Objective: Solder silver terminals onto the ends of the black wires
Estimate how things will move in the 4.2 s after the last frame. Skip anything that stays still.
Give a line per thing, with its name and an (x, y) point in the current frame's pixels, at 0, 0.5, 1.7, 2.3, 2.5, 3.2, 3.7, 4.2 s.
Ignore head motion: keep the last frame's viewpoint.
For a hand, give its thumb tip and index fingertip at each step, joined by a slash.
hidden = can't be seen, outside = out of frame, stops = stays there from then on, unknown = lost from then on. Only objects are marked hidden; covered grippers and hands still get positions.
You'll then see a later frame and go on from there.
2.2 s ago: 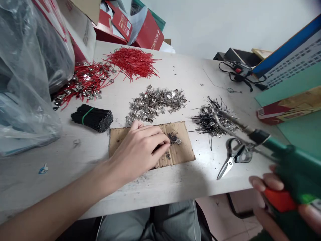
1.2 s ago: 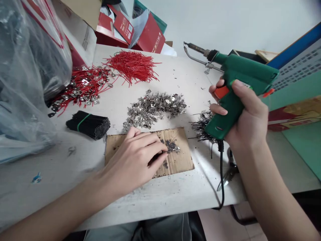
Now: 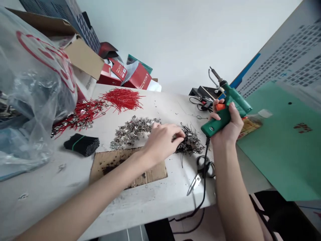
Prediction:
green soldering gun: (228, 104) (224, 108) (219, 108) (220, 108) (218, 108) (211, 111) (211, 108) (209, 107)
silver terminal: hidden (149, 129) hidden (153, 162) stops
left hand: (181, 138)/(183, 141) (150, 132)/(151, 126) (155, 160)/(152, 163) (147, 158)/(145, 156) (107, 146)/(106, 142) (92, 145)/(94, 147) (101, 151)/(105, 151) (100, 188)/(113, 183)
right hand: (230, 103)/(228, 100) (225, 105)/(223, 104) (219, 106)/(218, 105) (218, 106)/(219, 106) (216, 107)/(215, 105) (209, 111)/(209, 107) (208, 110)/(208, 105) (208, 109)/(208, 108)

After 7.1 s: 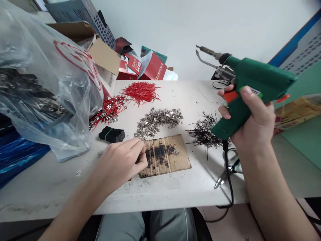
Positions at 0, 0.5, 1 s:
green soldering gun: (249, 84) (253, 156) (255, 208)
left hand: (140, 153)/(141, 160) (129, 159)/(133, 160) (125, 168)/(131, 164)

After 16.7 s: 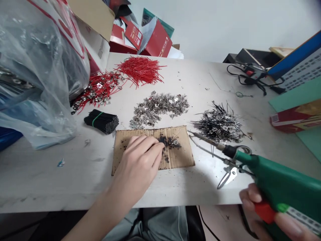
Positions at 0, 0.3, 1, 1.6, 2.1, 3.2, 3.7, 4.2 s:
green soldering gun: hidden hidden (270, 163) (271, 164) (273, 166) hidden hidden (270, 170)
left hand: (161, 148)/(165, 150) (160, 148)/(164, 151) (160, 147)/(165, 149) (159, 147)/(160, 149) (156, 146)/(153, 152) (97, 134)/(95, 123) (110, 125)/(111, 126) (105, 122)/(110, 126)

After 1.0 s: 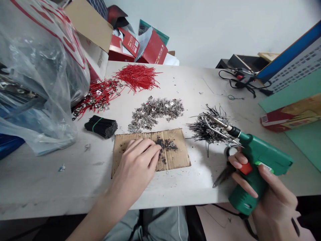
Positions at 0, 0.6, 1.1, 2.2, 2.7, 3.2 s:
green soldering gun: (258, 161) (259, 161) (262, 163) hidden hidden (260, 167)
left hand: (158, 150)/(162, 151) (157, 149)/(158, 151) (154, 148)/(151, 154) (98, 139)/(96, 128) (110, 130)/(111, 130) (105, 127)/(110, 130)

